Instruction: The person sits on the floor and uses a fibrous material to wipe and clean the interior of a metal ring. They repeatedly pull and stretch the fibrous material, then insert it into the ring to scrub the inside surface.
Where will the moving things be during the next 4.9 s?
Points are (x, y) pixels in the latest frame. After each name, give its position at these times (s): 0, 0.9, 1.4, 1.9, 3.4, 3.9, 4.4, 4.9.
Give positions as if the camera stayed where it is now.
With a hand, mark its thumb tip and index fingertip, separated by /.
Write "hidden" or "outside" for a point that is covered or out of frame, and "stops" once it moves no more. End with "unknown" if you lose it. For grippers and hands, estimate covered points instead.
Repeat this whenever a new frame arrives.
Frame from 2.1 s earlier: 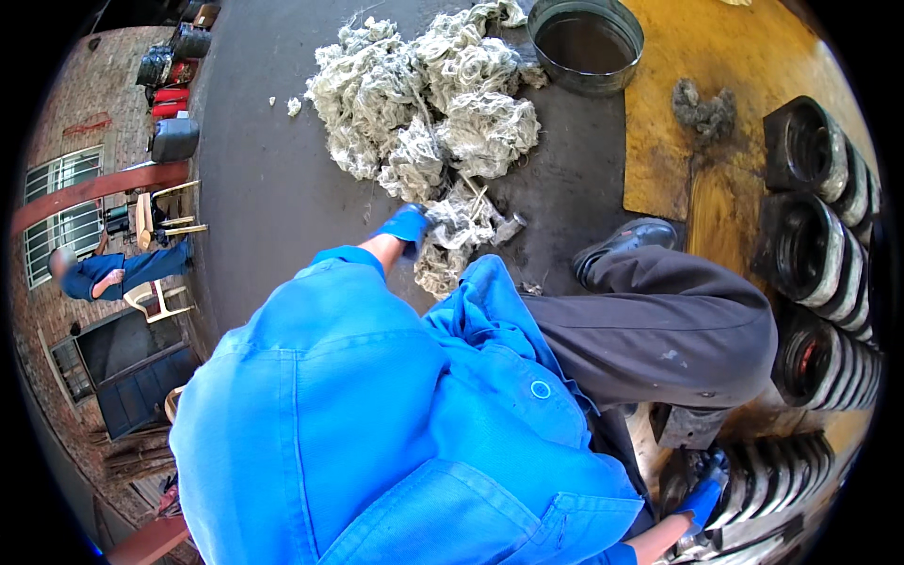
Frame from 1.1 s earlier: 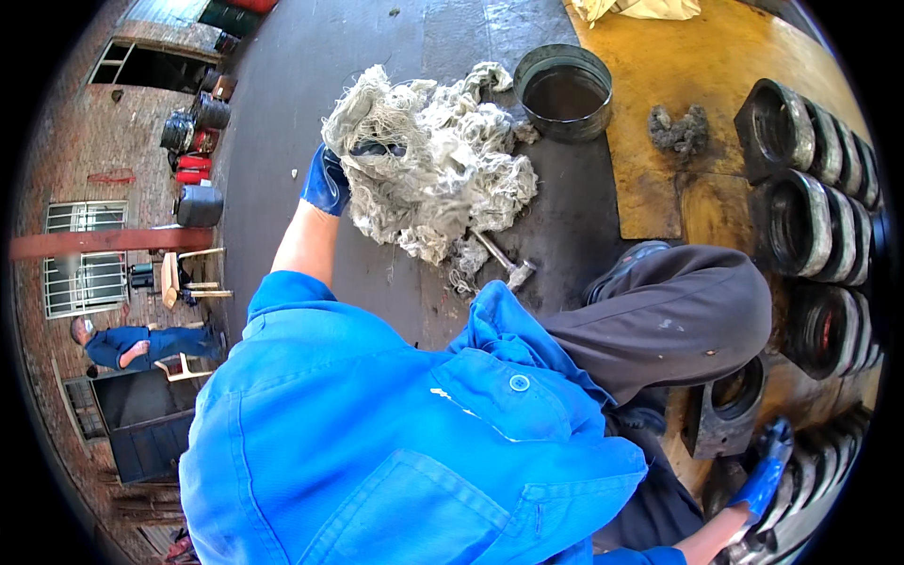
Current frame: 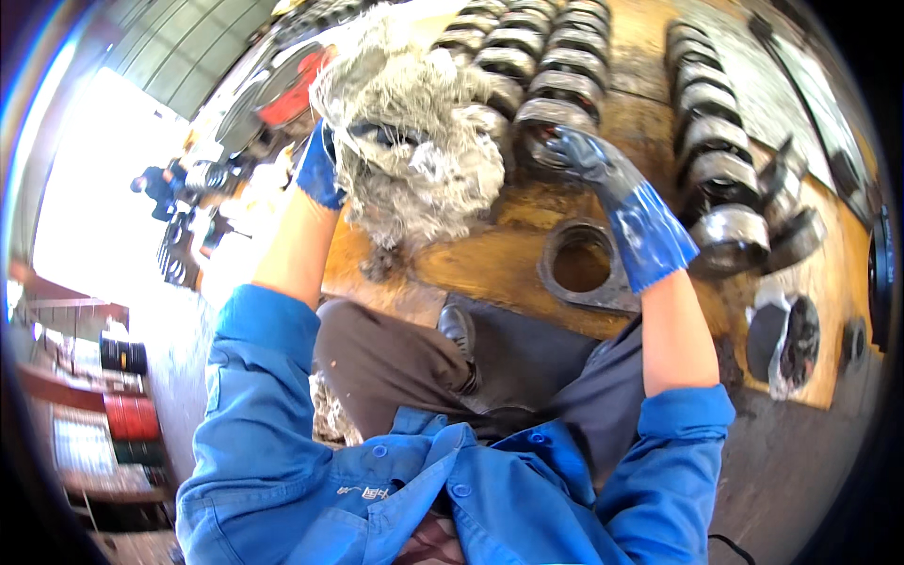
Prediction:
wad of white cotton waste fibers: (412, 141) (477, 189) (449, 188) (469, 256) (495, 253) (459, 232) (455, 234) (486, 248)
left hand: (369, 101)/(383, 91) (440, 135)/(455, 130) (404, 144)/(421, 138) (429, 207)/(425, 195) (504, 194)/(504, 210) (457, 165)/(464, 175) (463, 185)/(473, 172) (515, 208)/(525, 175)
right hand: (566, 154)/(559, 144) (568, 179)/(556, 196) (559, 273)/(576, 280) (614, 157)/(587, 171) (681, 172)/(675, 167) (730, 178)/(720, 170) (658, 153)/(659, 135) (545, 217)/(554, 240)

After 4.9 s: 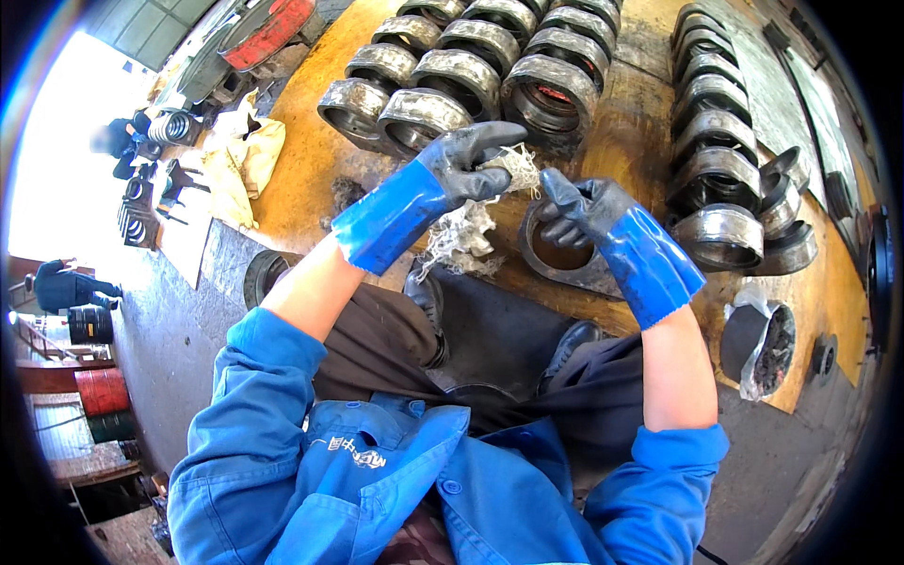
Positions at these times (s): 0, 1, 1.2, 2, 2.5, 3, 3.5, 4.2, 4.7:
wad of white cotton waste fibers: (469, 223) (493, 223) (482, 237) (451, 235) (461, 241) (458, 235) (452, 218) (452, 228) (448, 229)
left hand: (509, 182)/(523, 142) (503, 192)/(520, 156) (461, 150)/(487, 142) (512, 118)/(526, 114) (410, 54)/(430, 47) (411, 54)/(429, 40) (328, 51)/(347, 35) (414, 44)/(445, 32) (320, 56)/(354, 39)
right hand: (541, 194)/(548, 219) (563, 193)/(560, 184) (557, 208)/(555, 195) (500, 195)/(519, 202) (512, 216)/(526, 219) (515, 212)/(531, 217) (534, 251)/(535, 249) (465, 203)/(480, 185) (480, 223)/(490, 221)

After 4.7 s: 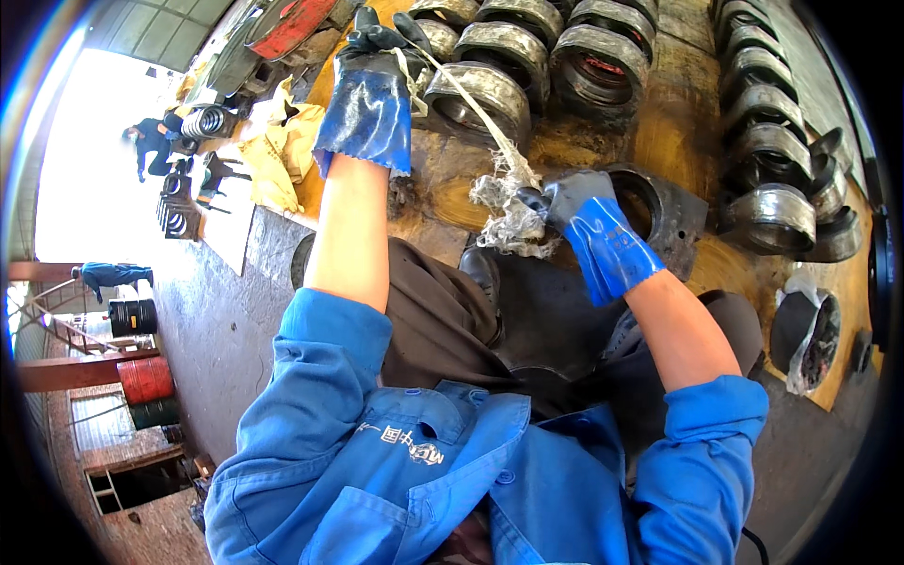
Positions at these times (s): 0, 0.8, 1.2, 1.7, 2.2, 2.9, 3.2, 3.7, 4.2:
wad of white cotton waste fibers: (508, 205) (583, 183) (597, 169) (565, 197) (584, 208) (512, 208) (527, 216) (560, 222) (555, 208)
left hand: (357, 29)/(392, 11) (466, 187)/(474, 175) (425, 26)/(463, 10) (470, 24)/(514, 26) (560, 210)/(544, 203) (428, 99)/(436, 109) (508, 97)/(505, 102) (538, 114)/(531, 113) (456, 84)/(454, 84)
right hand: (540, 198)/(549, 197) (665, 116)/(667, 104) (655, 120)/(654, 111) (635, 172)/(630, 162) (644, 166)/(644, 165) (585, 185)/(597, 134) (511, 211)/(513, 122) (570, 189)/(569, 182) (619, 194)/(621, 191)

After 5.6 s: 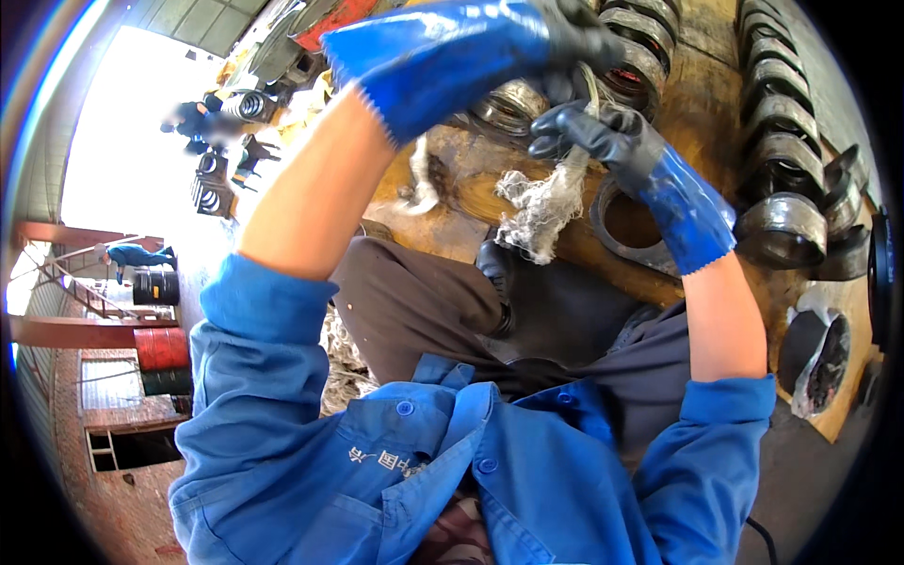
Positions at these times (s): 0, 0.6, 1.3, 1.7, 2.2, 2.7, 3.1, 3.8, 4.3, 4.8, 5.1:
wad of white cotton waste fibers: (544, 205) (584, 175) (566, 156) (579, 173) (560, 169) (562, 168) (526, 177) (560, 204) (545, 205) (554, 197) (524, 174)
left hand: (614, 37)/(607, 40) (550, 207)/(531, 233) (582, 180)/(573, 172) (564, 208)/(564, 200) (547, 158)/(546, 149) (537, 160)/(533, 147) (509, 147)/(507, 141) (457, 140)/(463, 143) (633, 221)/(618, 184) (539, 143)/(534, 140) (459, 146)/(450, 135)
right hand: (564, 118)/(542, 114) (656, 62)/(619, 53) (650, 81)/(619, 73) (651, 76)/(620, 69) (603, 121)/(578, 126) (673, 109)/(647, 102) (686, 100)/(649, 84) (807, 119)/(779, 87) (799, 105)/(767, 72) (731, 104)/(695, 103) (737, 139)/(699, 134)

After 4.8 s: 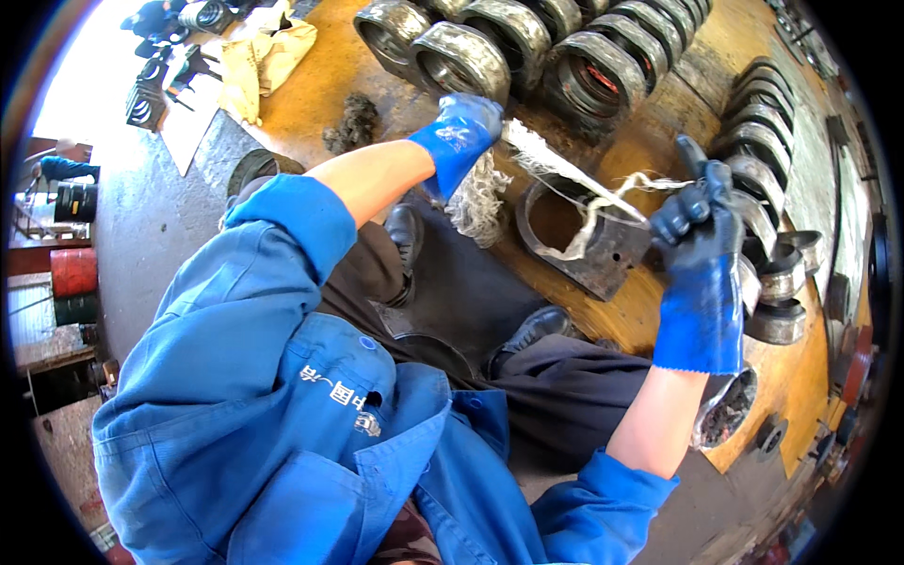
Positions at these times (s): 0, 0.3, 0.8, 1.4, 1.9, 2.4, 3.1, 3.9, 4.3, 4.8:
wad of white cotton waste fibers: (487, 184) (462, 152) (467, 205) (487, 210) (523, 244) (515, 213) (504, 195) (516, 192) (521, 192) (532, 182)
left hand: (488, 121)/(484, 116) (402, 101)/(397, 88) (434, 147)/(438, 132) (534, 126)/(525, 132) (550, 212)/(546, 199) (550, 188)/(564, 190) (528, 128)/(521, 144) (557, 112)/(551, 160) (567, 131)/(571, 153) (484, 54)/(485, 59)
right hand: (718, 164)/(679, 146) (713, 203)/(673, 180) (776, 192)/(746, 152) (781, 186)/(748, 139) (774, 194)/(745, 141) (718, 152)/(681, 130) (606, 169)/(601, 155) (579, 149)/(587, 109) (582, 146)/(602, 109) (605, 118)/(642, 87)

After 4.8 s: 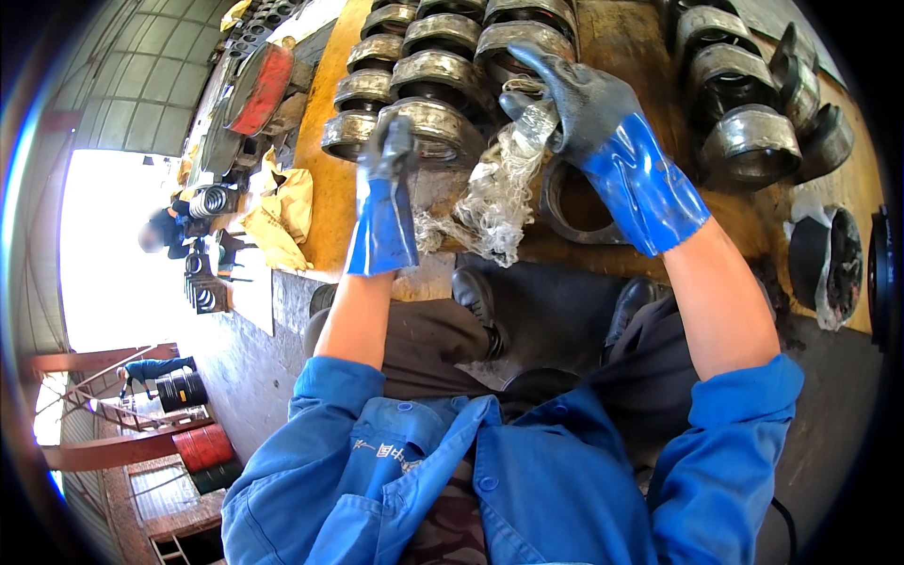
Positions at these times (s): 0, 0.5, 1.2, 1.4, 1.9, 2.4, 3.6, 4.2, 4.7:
wad of white cotton waste fibers: (497, 195) (499, 197) (510, 191) (520, 205) (516, 211) (537, 214) (524, 200) (537, 195) (522, 195)
left hand: (407, 121)/(417, 121) (482, 195)/(475, 122) (486, 183)/(465, 179) (499, 217)/(474, 218) (474, 231)/(459, 230) (396, 235)/(397, 236) (488, 150)/(511, 126) (559, 166)/(540, 110) (475, 174)/(505, 141)
right hand: (508, 99)/(513, 48) (503, 106)/(499, 49) (533, 100)/(536, 63) (555, 102)/(569, 104) (578, 119)/(579, 115) (665, 95)/(661, 104) (604, 64)/(603, 70) (557, 54)/(553, 54) (592, 57)/(599, 66)

